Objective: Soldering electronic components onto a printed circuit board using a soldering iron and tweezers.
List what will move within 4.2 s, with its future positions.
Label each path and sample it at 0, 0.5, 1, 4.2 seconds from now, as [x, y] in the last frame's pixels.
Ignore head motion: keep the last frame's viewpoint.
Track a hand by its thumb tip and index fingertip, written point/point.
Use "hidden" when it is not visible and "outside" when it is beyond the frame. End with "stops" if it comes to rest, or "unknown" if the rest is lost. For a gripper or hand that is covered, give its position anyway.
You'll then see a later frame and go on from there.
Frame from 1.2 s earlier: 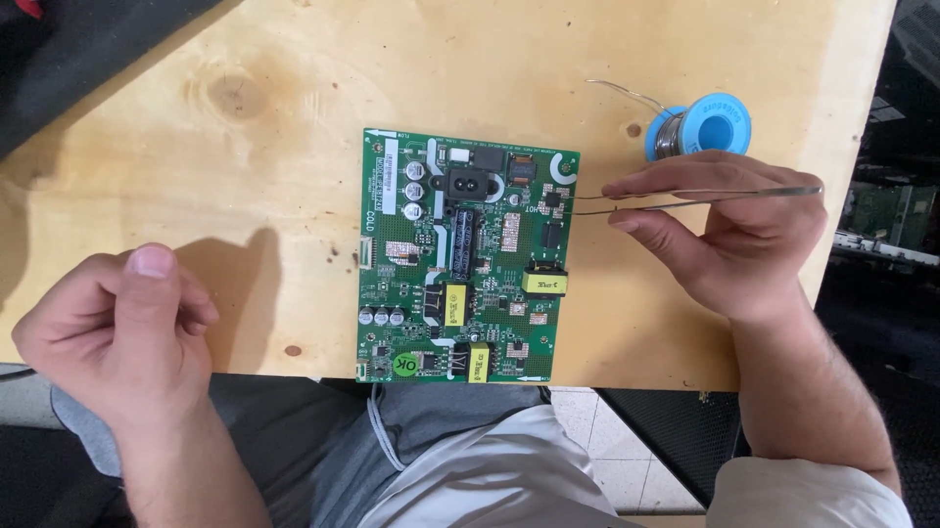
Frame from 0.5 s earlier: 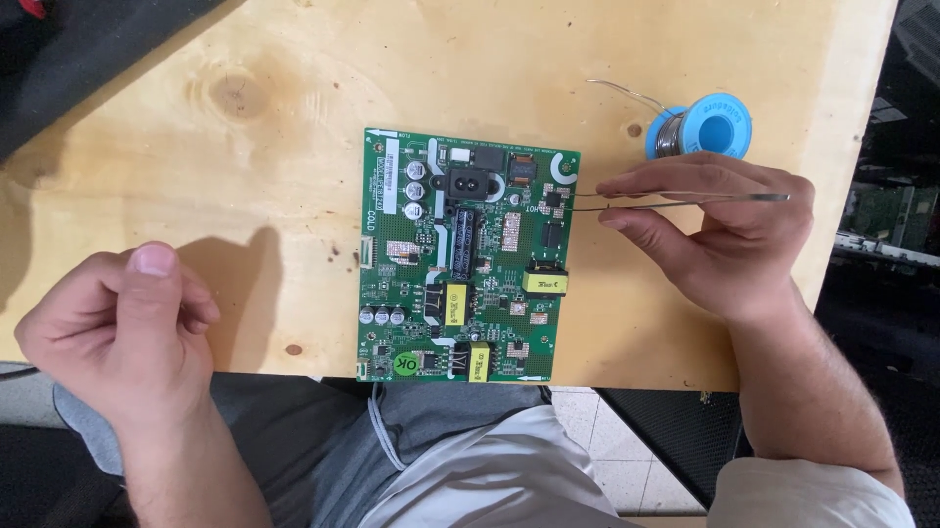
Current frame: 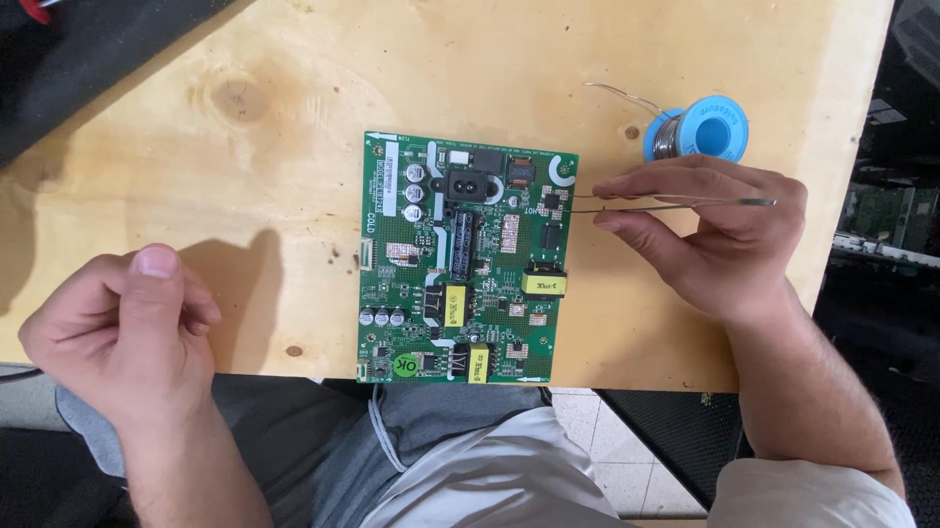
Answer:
metal tweezers: [679, 202] [676, 198] [680, 179] [691, 181]
left hand: [156, 248]/[178, 305] [142, 256]/[169, 321] outside/[68, 423] outside
right hand: [599, 218]/[620, 200] [598, 214]/[616, 201] [611, 191]/[627, 188] [618, 182]/[638, 166]

